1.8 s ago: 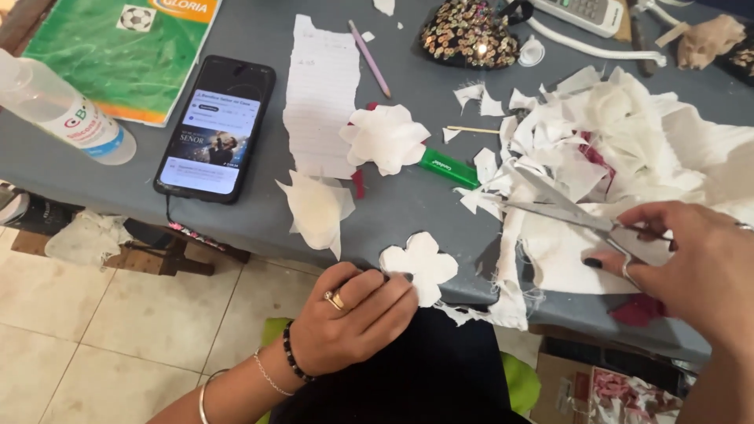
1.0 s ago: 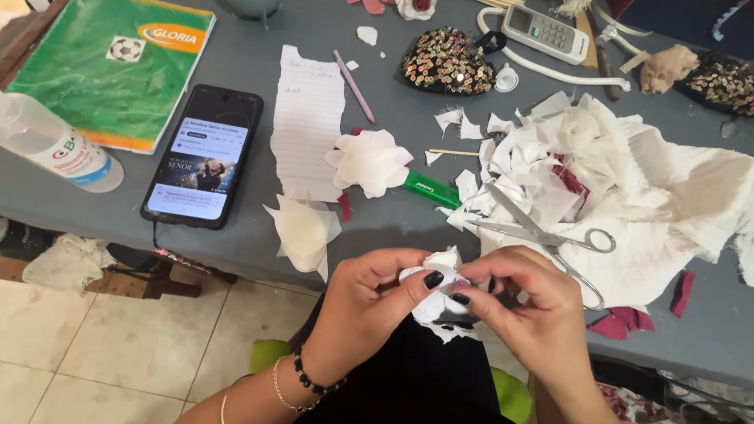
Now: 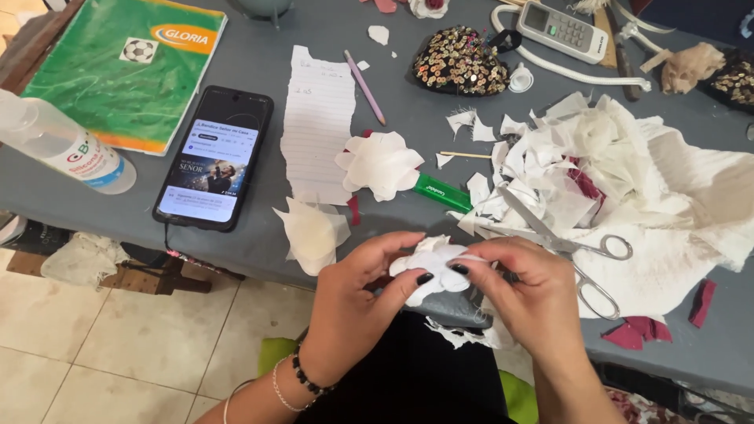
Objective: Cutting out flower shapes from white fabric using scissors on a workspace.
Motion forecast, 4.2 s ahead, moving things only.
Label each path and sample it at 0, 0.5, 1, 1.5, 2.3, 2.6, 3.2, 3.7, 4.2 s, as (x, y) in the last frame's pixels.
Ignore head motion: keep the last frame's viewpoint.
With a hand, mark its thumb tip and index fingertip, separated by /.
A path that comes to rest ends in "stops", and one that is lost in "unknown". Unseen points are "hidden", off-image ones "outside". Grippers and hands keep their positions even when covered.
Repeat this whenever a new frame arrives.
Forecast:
paper flower template: (434, 269) (466, 211) (313, 159) (298, 158) stops
white fabric flower cutout: (431, 244) (447, 350) (421, 366) (386, 298) (398, 226) (412, 224) (402, 227) (398, 217) (383, 220)
pink-headed pin: (455, 258) (448, 244) stops
left hand: (419, 275)/(417, 239) (432, 352)/(447, 331) (403, 367)/(415, 353) (373, 309)/(371, 274) (368, 249)/(373, 196) (392, 260)/(390, 199) (388, 259)/(381, 200) (384, 256)/(372, 193) (361, 247)/(362, 185)
right hand: (463, 265)/(461, 258) (497, 208)/(492, 202) (327, 143)/(333, 142) (404, 178)/(388, 183) (435, 221)/(442, 194) (411, 257)/(425, 227) (411, 261)/(411, 219) (421, 242)/(409, 225) (454, 202)/(460, 196)

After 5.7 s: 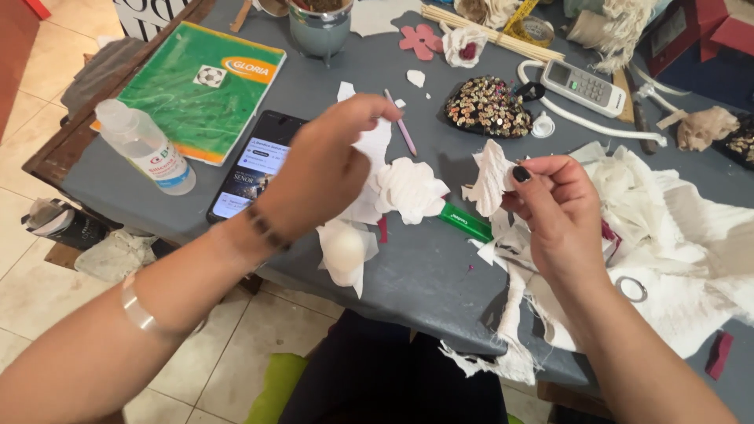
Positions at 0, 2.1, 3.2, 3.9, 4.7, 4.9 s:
metal scissors: (620, 286) (620, 286) outside outside outside outside
white fabric flower cutout: (490, 179) (416, 148) (410, 185) stops
large white fabric piece: (683, 261) (683, 261) (683, 261) (683, 261) (694, 282) (667, 305)
frayed white fabric scrap: (509, 351) (509, 351) (498, 353) (535, 273) (592, 148) (592, 148)
left hand: (354, 144)/(394, 112) (387, 154)/(421, 137) (459, 315)/(505, 312) (615, 151)/(672, 147) (558, 298)/(582, 285) (538, 311)/(563, 275)
right hand: (521, 174)/(527, 168) (734, 413)/(701, 397) (658, 334)/(661, 316) outside (744, 313)/outside unknown

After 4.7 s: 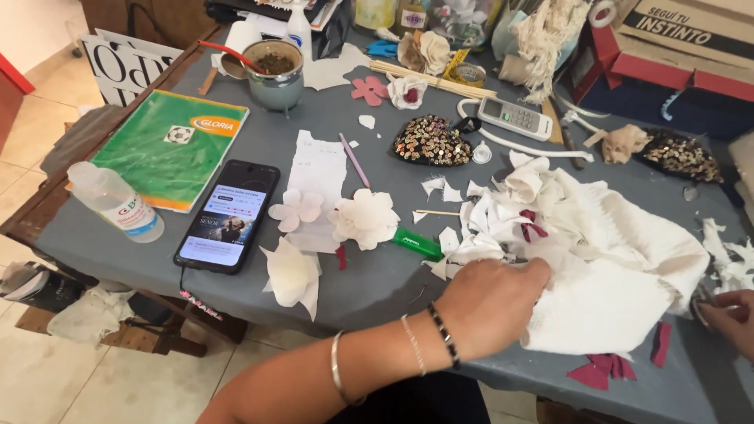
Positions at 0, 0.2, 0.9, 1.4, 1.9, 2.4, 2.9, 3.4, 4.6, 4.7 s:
large white fabric piece: (613, 271) (587, 292) (529, 295) (550, 297) (547, 315) (525, 291) (548, 287) (614, 171) (572, 286) (574, 286)
left hand: (508, 301)/(527, 287) (487, 313)/(504, 278) (423, 294)/(435, 280) (430, 283)/(445, 264) (434, 288)/(448, 263) (462, 321)/(462, 282) (514, 286)/(512, 279) (594, 136)/(612, 139) (448, 359)/(470, 355) (445, 363)/(470, 360)

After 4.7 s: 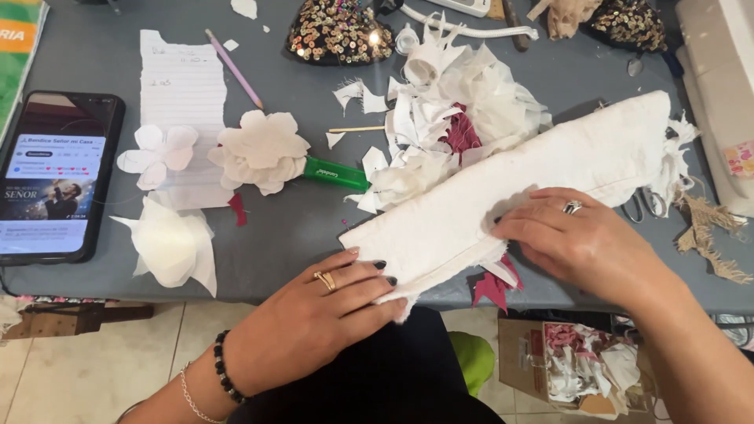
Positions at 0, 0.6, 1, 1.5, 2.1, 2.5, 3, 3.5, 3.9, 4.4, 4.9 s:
metal scissors: (637, 203) hidden hidden hidden (624, 161) (629, 169) (621, 157) stops
paper flower template: (158, 154) (158, 154) (158, 154) (158, 154) (158, 154) (158, 154) (158, 154) (158, 154) (158, 154) (158, 154) (168, 170)
large white fabric piece: (512, 198) (513, 200) (537, 206) (477, 166) (462, 174) (473, 181) (474, 187) (471, 179) (473, 174) (471, 157) (475, 149)
left hand: (374, 312)/(402, 304) (401, 235)/(383, 221) (442, 252)/(497, 222) (458, 315)/(464, 256) (444, 347)/(428, 337) (434, 338)/(446, 321) (451, 343)/(459, 333) (456, 352)/(456, 318) (457, 327)/(467, 317) (453, 318)/(444, 334) (465, 332)/(454, 349)
right hand: (516, 243)/(492, 230) (548, 222)/(534, 171) (615, 157)/(622, 113) (538, 75)/(521, 39) (650, 203)/(650, 187) (644, 201)/(644, 189) (504, 326)/(504, 337) (494, 323)/(498, 337) (521, 309)/(513, 297) (287, 120)/(289, 106) (186, 172)/(136, 166)

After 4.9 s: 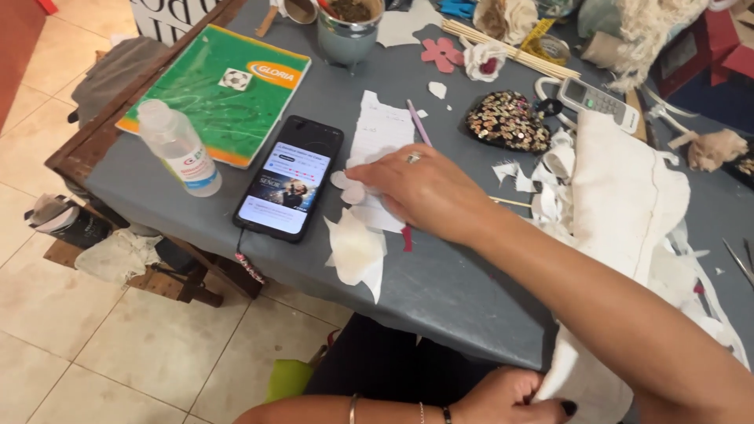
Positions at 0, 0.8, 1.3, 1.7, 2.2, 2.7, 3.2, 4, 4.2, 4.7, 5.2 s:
paper flower template: (356, 183) (569, 393) (567, 388) (575, 387) (578, 392) (576, 393) (576, 390) (564, 397) (563, 398) (563, 407) (564, 406)
large white fabric piece: (613, 236) (607, 267) (612, 265) (611, 257) (610, 249) (612, 231) (611, 244) (597, 271) stops
pink-headed pin: (492, 268) (492, 268) (492, 268) (492, 268) (493, 261) (494, 254) (536, 308) (609, 405) (608, 403) (596, 399) (603, 401)
left hand: (567, 408)/(551, 422) (550, 378)/(575, 383) (578, 387)/(574, 410) (576, 391)/(573, 401) (577, 391)/(569, 402) (578, 393)/(569, 404) (578, 394)/(573, 402) (569, 399)/(561, 405) (569, 401)/(557, 407) (570, 408)/(554, 411) (576, 408)/(561, 410)
right hand: (384, 187)/(356, 173) (589, 413)/(592, 414) outside outside/(613, 398) (482, 275)/(490, 266) (500, 266)/(499, 262) (495, 270)/(495, 271) outside/(619, 417) (612, 418)/(613, 413) (595, 412)/(603, 408) (614, 417)/(608, 409)

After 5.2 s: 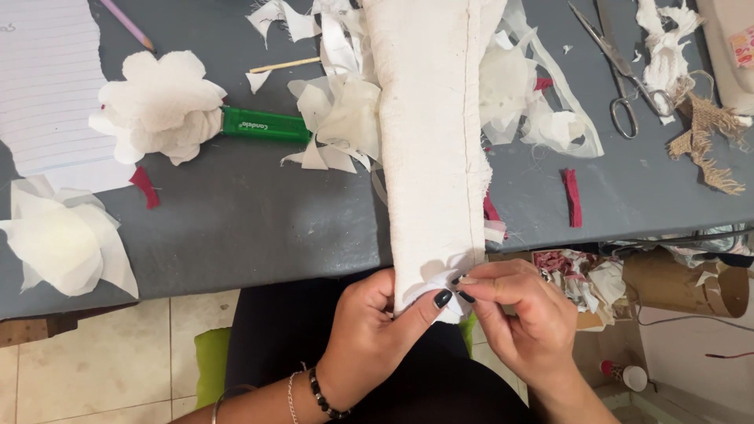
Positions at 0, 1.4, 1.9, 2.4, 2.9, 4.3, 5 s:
metal scissors: (613, 57) (613, 57) (613, 57) (613, 57) (613, 57) (624, 67) outside
large white fabric piece: (431, 124) (431, 126) (429, 159) (431, 142) (434, 131) (431, 118) (433, 127)
left hand: (440, 298)/(430, 302) (431, 299)/(440, 304) (430, 298)/(440, 294) (432, 297)/(436, 303) (434, 298)/(441, 293) (450, 301)/(453, 273) (460, 306)/(462, 274)
right hand: (476, 292)/(469, 286) (470, 286)/(469, 283) (469, 284)/(469, 277) (470, 283)/(470, 272) (472, 284)/(466, 276) (634, 124)/(650, 83) (751, 124)/outside

